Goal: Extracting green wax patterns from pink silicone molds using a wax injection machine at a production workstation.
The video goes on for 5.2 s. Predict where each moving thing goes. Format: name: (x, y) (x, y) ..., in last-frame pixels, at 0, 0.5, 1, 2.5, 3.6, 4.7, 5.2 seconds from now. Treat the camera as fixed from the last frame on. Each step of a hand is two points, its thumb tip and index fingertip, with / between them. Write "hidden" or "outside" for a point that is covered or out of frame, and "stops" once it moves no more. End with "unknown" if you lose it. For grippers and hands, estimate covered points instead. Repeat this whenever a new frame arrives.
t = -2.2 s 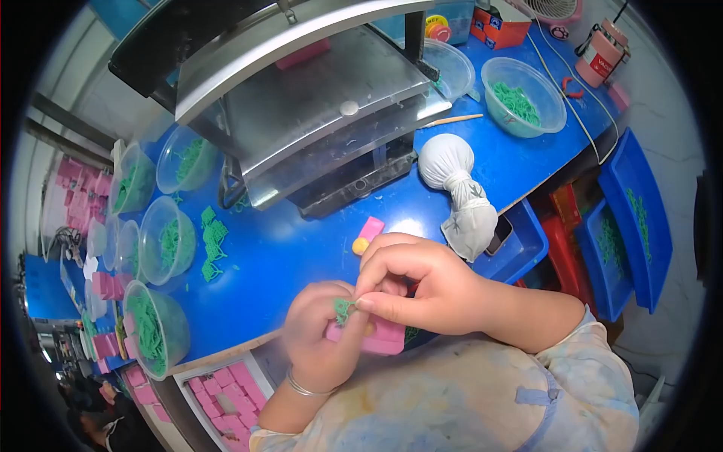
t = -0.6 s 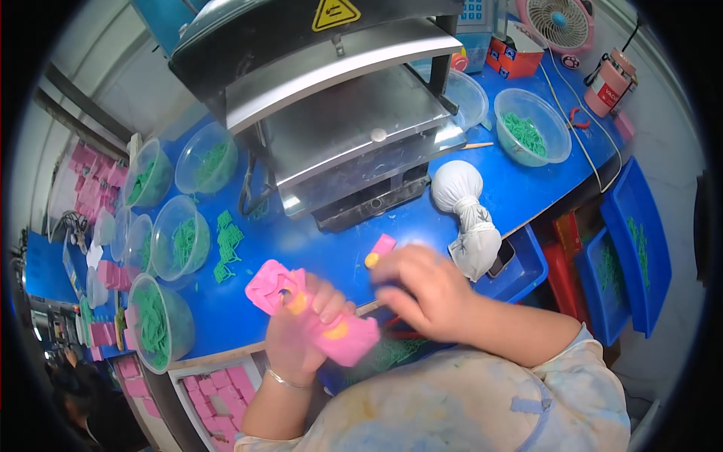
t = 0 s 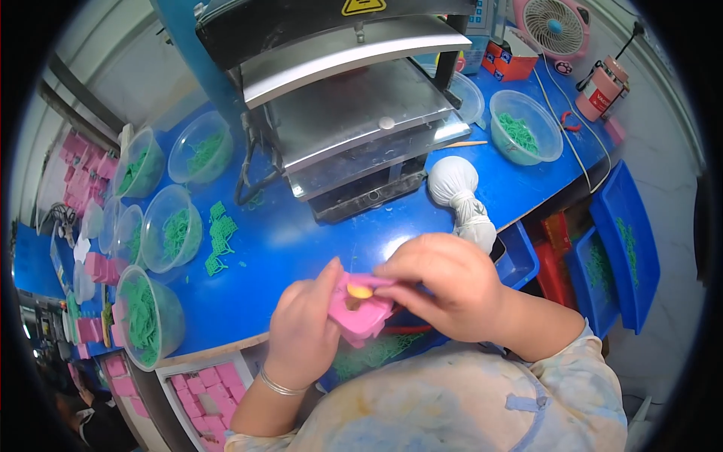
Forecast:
pink silicone mold: (357, 312) (366, 326) (392, 334) (355, 295) (389, 315) (371, 292) (299, 262)
pink and yellow mold insert: (366, 286) (365, 305) hidden hidden hidden hidden hidden
white cloth powder pouch: (461, 200) (461, 200) (461, 200) (417, 243) (433, 232) stops
left hand: (340, 308)/(338, 263) (361, 324)/(370, 291) (401, 344)/(400, 303) (307, 242)/(372, 231) (376, 291)/(369, 268) (384, 323)/(364, 260) (320, 308)/(302, 247)
right hand: (392, 292)/(388, 273) (379, 331)/(395, 304) (366, 296)/(391, 293) (429, 271)/(414, 241) (390, 331)/(405, 303) (383, 310)/(391, 261) (440, 116)/(383, 150)

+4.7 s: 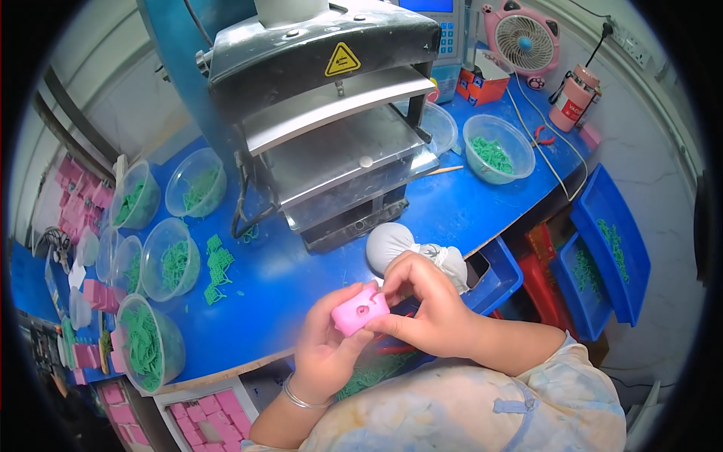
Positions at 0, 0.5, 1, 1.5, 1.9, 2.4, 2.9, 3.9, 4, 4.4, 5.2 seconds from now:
pink silicone mold: (360, 310) (292, 289) (263, 344) (337, 326) (361, 337) (371, 172) hidden hidden hidden hidden hidden
pink silicone mold: hidden hidden (370, 252) (286, 299) (286, 299) (291, 299) (141, 442) hidden hidden hidden hidden
pink silicone mold: hidden hidden hidden hidden hidden hidden hidden (221, 451) (217, 449) (287, 394) (301, 361)
clear plastic plate: (345, 162) (341, 162) (385, 310) (362, 352) (363, 334) (398, 282) (373, 154) (348, 169) stops
left hand: (373, 336)/(352, 283) (315, 330)/(295, 274) (328, 362)/(232, 308) (356, 345)/(324, 314) (379, 360)/(375, 349) (311, 310)/(267, 277) (150, 426)/(130, 443) (226, 450)/(208, 448) (223, 449)/(204, 444) (314, 400)/(271, 381) (272, 362)/(267, 355)
right hand: (373, 325)/(376, 282) (411, 149)/(363, 183) (440, 343)/(391, 306) (411, 388)/(371, 358) (412, 380)/(378, 362) (501, 270)/(416, 240) (464, 127)/(438, 139) (456, 135)/(444, 158) (443, 173)/(443, 204) (324, 422)/(303, 380) (356, 301)/(356, 340)

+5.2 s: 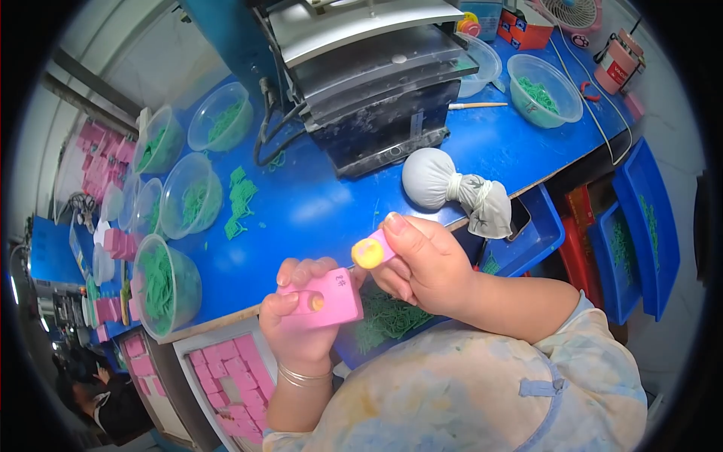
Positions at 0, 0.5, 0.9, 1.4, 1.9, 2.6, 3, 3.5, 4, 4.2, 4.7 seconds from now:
pink silicone mold: (321, 301) (374, 282) (367, 303) (291, 308) (326, 315) (327, 306) (329, 286) (340, 301) (329, 296) (342, 317) (371, 320)
pink and yellow mold insert: (375, 249) (389, 185) stops
green wax pattern: hidden hidden hidden (265, 306) (304, 304) (343, 299) (343, 296) (345, 292) (346, 287) (358, 236) (349, 272)
left hand: (288, 300)/(284, 292) (380, 303)/(347, 260) (404, 323)/(371, 268) (226, 343)/(251, 249) (273, 277)/(308, 264) (258, 274)/(303, 250) (385, 309)/(324, 231) (289, 293)/(298, 223) (275, 293)/(300, 228) (330, 300)/(336, 271) (360, 286)/(362, 265)
right hand: (390, 228)/(386, 277) (355, 306)/(363, 259) (364, 286)/(364, 260) (371, 315)/(356, 295) (350, 332)/(321, 305) (353, 300)/(355, 283) (348, 318)/(361, 302) (364, 310)/(342, 295) (363, 287)/(358, 277) (375, 244)/(363, 245) (378, 286)/(349, 246)

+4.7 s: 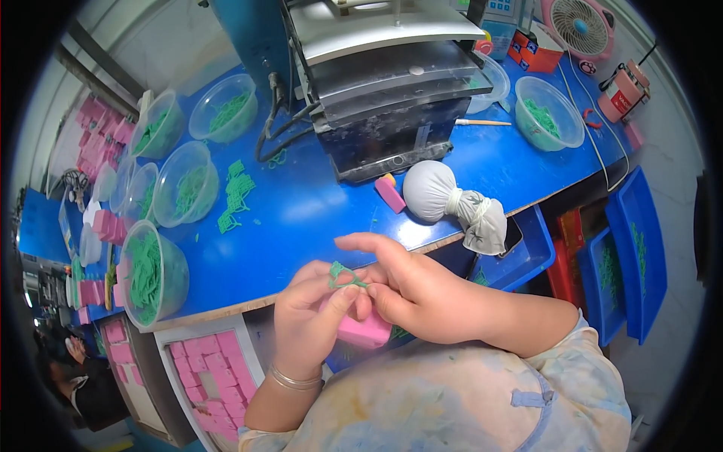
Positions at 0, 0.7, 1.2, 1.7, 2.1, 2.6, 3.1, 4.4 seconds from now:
pink silicone mold: (361, 325) (367, 307) (228, 194) (332, 263) (310, 289) (359, 287) (386, 322) (387, 300)
pink and yellow mold insert: (390, 192) (390, 192) (390, 192) (390, 192) (388, 185) (350, 267) hidden hidden
left hand: (353, 291)/(357, 270) (380, 332)/(396, 323) (207, 126)/(225, 135) (338, 288)/(320, 239) (312, 290)/(309, 249) (341, 287)/(341, 247) (374, 312)/(374, 275) (367, 272)/(369, 246)
right hand: (372, 293)/(346, 250) (386, 298)/(348, 276) unknown

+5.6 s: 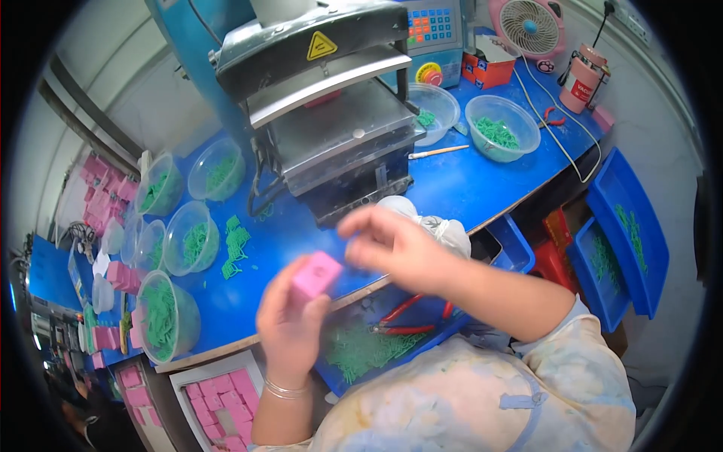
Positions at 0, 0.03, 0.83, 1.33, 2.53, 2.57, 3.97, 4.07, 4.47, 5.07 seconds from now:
pink silicone mold: (323, 99) (323, 99) (323, 99) (323, 99) (294, 270) (295, 270) hidden hidden hidden hidden
pink silicone mold: (315, 278) (302, 273) (333, 276) (365, 335) (333, 90) (335, 85) hidden hidden hidden hidden
pink silicone mold: hidden hidden hidden hidden hidden hidden (237, 442) (233, 439) (278, 393) (333, 374)
clear plastic plate: (342, 136) (342, 136) (371, 318) (377, 328) (352, 136) (356, 129) hidden hidden hidden hidden
left hand: (324, 301)/(307, 261) (318, 290)/(293, 252) (355, 302)/(299, 248) (373, 353)/(372, 340) (321, 278)/(275, 246) (323, 277)/(275, 244) (242, 444)/(228, 443) (239, 442)/(222, 440) (314, 402)/(262, 382) (368, 383)/(341, 367)
right hand: (359, 258)/(346, 239) (367, 213)/(347, 210) (415, 349)/(373, 319) (417, 372)/(384, 359) (445, 127)/(404, 122) (440, 117)/(412, 114) (461, 89)/(439, 94) (461, 98)/(441, 108) (367, 393)/(357, 363) (346, 373)/(361, 364)

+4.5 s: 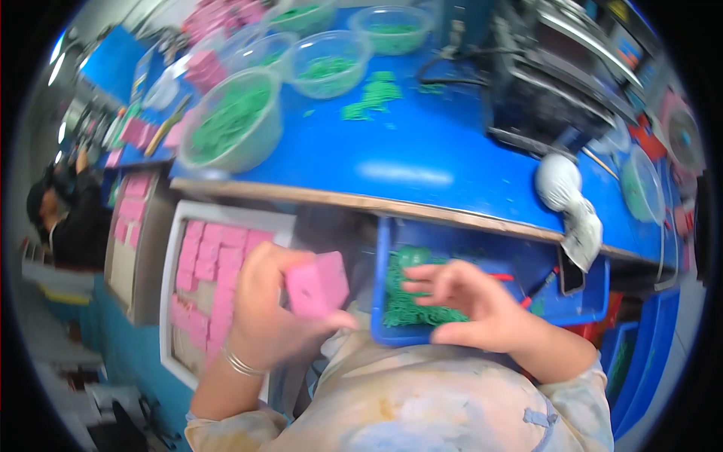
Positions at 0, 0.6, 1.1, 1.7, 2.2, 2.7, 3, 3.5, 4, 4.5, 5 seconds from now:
pink silicone mold: (316, 285) (414, 298) (448, 292) (381, 279) (392, 234) (471, 307) (420, 259) (458, 303) (447, 296) (456, 301) (447, 296)
pink and yellow mold insert: hidden hidden hidden (507, 222) (507, 187) (516, 198) stops
green wax pattern: hidden hidden hidden hidden hidden hidden (431, 229) (464, 305) (444, 270) (462, 289) (442, 272)
left hand: (350, 320)/(306, 260) (449, 330)/(431, 294) (445, 304)/(429, 275) (346, 262)/(352, 263) (377, 254)/(389, 216) (476, 340)/(486, 273) (381, 221)/(439, 213) (430, 238)/(471, 250) (407, 200)/(487, 209) (438, 232)/(467, 211) (416, 208)/(478, 201)
right hand: (429, 341)/(439, 300) (428, 305)/(440, 304) (470, 294)/(452, 305) (515, 219)/(502, 221) (516, 208)/(489, 222) (491, 295)/(467, 297) (451, 299)/(424, 319) (469, 333)/(491, 280) (475, 292)/(468, 294) (492, 296)/(497, 271) (473, 281)/(464, 283)

